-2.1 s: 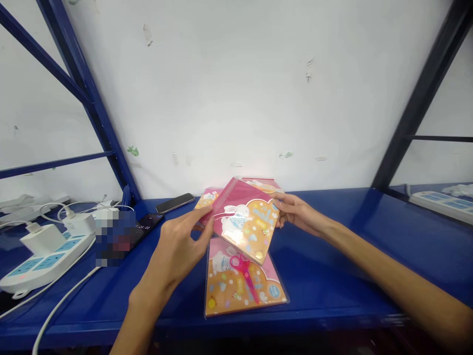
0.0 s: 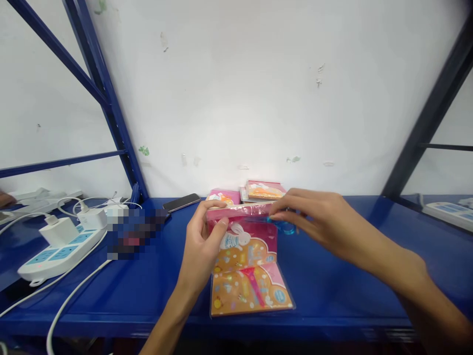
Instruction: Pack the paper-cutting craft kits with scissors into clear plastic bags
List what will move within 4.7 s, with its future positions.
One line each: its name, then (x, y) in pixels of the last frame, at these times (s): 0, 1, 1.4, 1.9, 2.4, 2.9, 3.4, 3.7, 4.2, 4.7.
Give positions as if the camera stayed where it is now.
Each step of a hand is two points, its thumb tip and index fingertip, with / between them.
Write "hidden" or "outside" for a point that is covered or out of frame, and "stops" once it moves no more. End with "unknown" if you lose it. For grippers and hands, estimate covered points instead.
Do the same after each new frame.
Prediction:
dark pink craft kit in clear bag: (242, 237) (240, 240) (247, 242) (251, 271) stops
blue scissors: (283, 226) (248, 255) (252, 261) (251, 279) stops
left hand: (229, 216)/(225, 208) (225, 220)/(223, 208) (227, 214)/(222, 205) (221, 235)/(225, 239) (240, 239)/(240, 235) (237, 238)/(241, 243) (255, 253)/(256, 241) (254, 253)/(253, 239) (255, 253)/(254, 243) (243, 242)/(247, 248)
right hand: (276, 218)/(270, 218) (253, 213)/(244, 196) (262, 206)/(256, 204) (262, 233)/(255, 234) (263, 231)/(257, 232) (267, 234)/(257, 235) (269, 234)/(257, 231) (268, 234)/(257, 234) (271, 237)/(259, 237) (275, 239)/(260, 242)

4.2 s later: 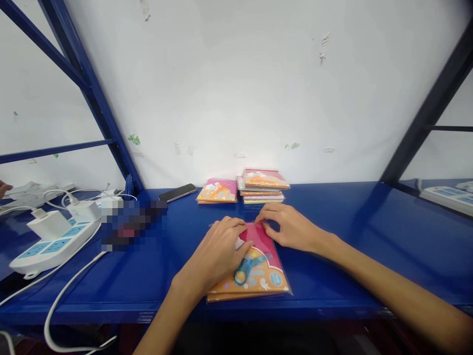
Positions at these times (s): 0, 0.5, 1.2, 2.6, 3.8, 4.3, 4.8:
dark pink craft kit in clear bag: (248, 258) (247, 259) (249, 260) (259, 255) (271, 176) stops
blue scissors: (246, 268) (247, 267) (247, 267) (259, 266) hidden hidden hidden
light pink craft kit with pink scissors: (241, 279) (241, 279) (241, 279) (241, 279) (241, 279) (245, 252) (242, 227)
left hand: (251, 241)/(250, 231) (239, 231)/(243, 237) (238, 231)/(242, 234) (228, 227)/(226, 220) (217, 225)/(221, 234) (217, 206)/(221, 210) (213, 198)/(215, 196)
right hand: (267, 225)/(255, 226) (272, 226)/(256, 230) (269, 227)/(253, 230) (270, 234)/(281, 240) (256, 222)/(256, 218) (260, 202)/(261, 208) (270, 191)/(266, 193)

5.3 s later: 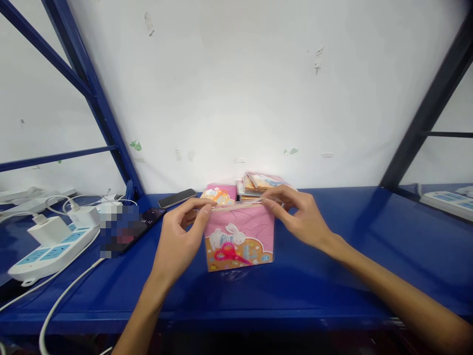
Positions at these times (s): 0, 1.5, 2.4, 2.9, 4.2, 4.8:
light pink craft kit with pink scissors: (239, 236) (247, 266) (247, 272) (248, 272) (293, 263) (269, 177)
left hand: (212, 206)/(216, 208) (223, 229)/(227, 233) (230, 241)/(239, 245) (223, 243)/(234, 244) (231, 229)/(234, 224) (221, 236)/(225, 234)
right hand: (265, 202)/(262, 200) (253, 226)/(253, 229) (265, 236)/(254, 239) (271, 233)/(257, 240) (347, 284)/(316, 275) (283, 180)/(282, 178)

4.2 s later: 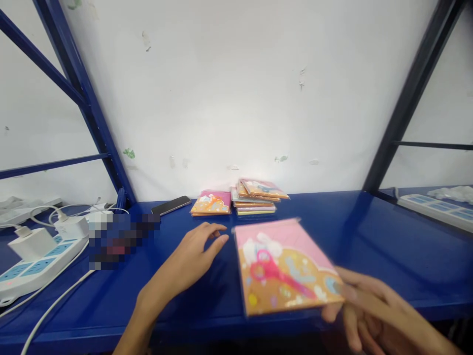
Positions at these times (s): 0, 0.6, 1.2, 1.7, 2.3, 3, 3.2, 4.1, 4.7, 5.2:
light pink craft kit with pink scissors: (285, 266) (262, 184) (254, 183) stops
magenta craft paper stack: (212, 203) (212, 203) (212, 203) (212, 203) (210, 203) (209, 240) (231, 259) (243, 255) (243, 250) (255, 237)
orange scissors: hidden hidden hidden hidden hidden (215, 234) (238, 248) (245, 244) (241, 240) (222, 261)
orange bunny cover card: hidden hidden hidden hidden hidden (208, 247) (241, 263) (255, 257) (254, 250) (264, 232)
clear plastic bag: hidden hidden hidden hidden hidden (210, 239) (232, 258) (243, 255) (244, 250) (258, 236)
left hand: (226, 235)/(228, 231) (216, 243)/(220, 240) (220, 246)/(225, 245) (204, 240)/(209, 236) (184, 231)/(186, 228) (179, 229)/(183, 229) (203, 240)/(209, 248) (208, 251)/(208, 260) (209, 245)/(211, 257) (212, 243)/(214, 256)
right hand: (332, 283)/(306, 277) (274, 187)/(274, 184) (259, 191)/(265, 182) (216, 218)/(210, 207) (208, 218)/(201, 207) (222, 255)/(211, 254) (266, 270)/(248, 267) (253, 234)/(273, 246) (253, 219)/(251, 233) (262, 202)/(256, 209)

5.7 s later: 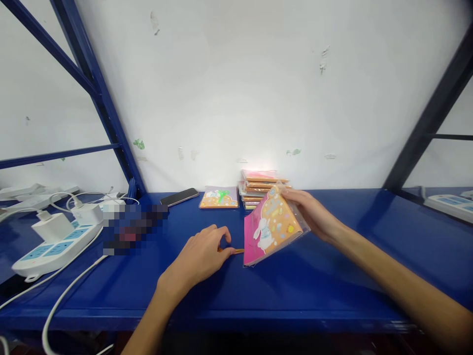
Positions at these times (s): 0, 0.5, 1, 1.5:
magenta craft paper stack: (271, 228) (271, 224) (271, 222) (268, 216)
orange scissors: (232, 251) (219, 249) (206, 247) hidden
orange bunny cover card: (280, 222) (279, 218) (279, 213) (277, 209)
clear plastic bag: (274, 226) (274, 222) (277, 217) (277, 211)
left hand: (233, 246)/(229, 245) (249, 251)/(250, 235) (250, 257)/(255, 238) (237, 244)/(243, 238)
right hand: (278, 191)/(270, 198) (281, 190)/(272, 195) (286, 185)/(272, 184) (287, 187)/(276, 189)

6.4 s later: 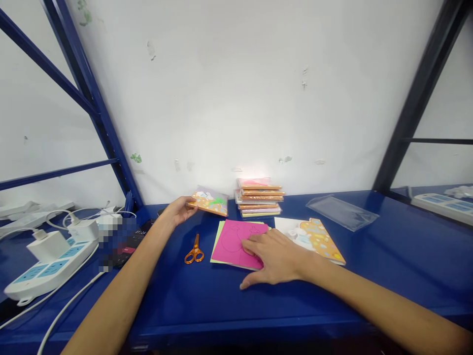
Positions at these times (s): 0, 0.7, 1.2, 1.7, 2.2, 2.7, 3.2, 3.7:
magenta craft paper stack: (239, 244) (255, 244) stops
lavender craft paper stack: (209, 202) (211, 252) (214, 250) (233, 223) (247, 222) (255, 210) (245, 222) (244, 221)
green scissors: (215, 201) (214, 250) (218, 250) (241, 225) (256, 219) (266, 208) (256, 222) (261, 228)
clear plastic bag: (209, 202) (211, 252) (214, 250) (229, 223) (205, 222) (198, 225) (187, 229) (187, 229)
orange bunny cover card: (203, 201) (190, 252) (195, 251) (217, 220) (229, 219) (237, 206) (227, 219) (203, 215)
left hand: (191, 189)/(194, 192) (186, 219)/(198, 221) (193, 220)/(206, 223) (201, 218)/(214, 211) (187, 230)/(191, 210) unknown
right hand: (240, 284)/(254, 258) (257, 217)/(260, 215) (247, 228)/(251, 245) (253, 222)/(246, 220) (259, 214)/(249, 210) (269, 204)/(260, 201) (258, 214)/(250, 214) (257, 220)/(252, 218)

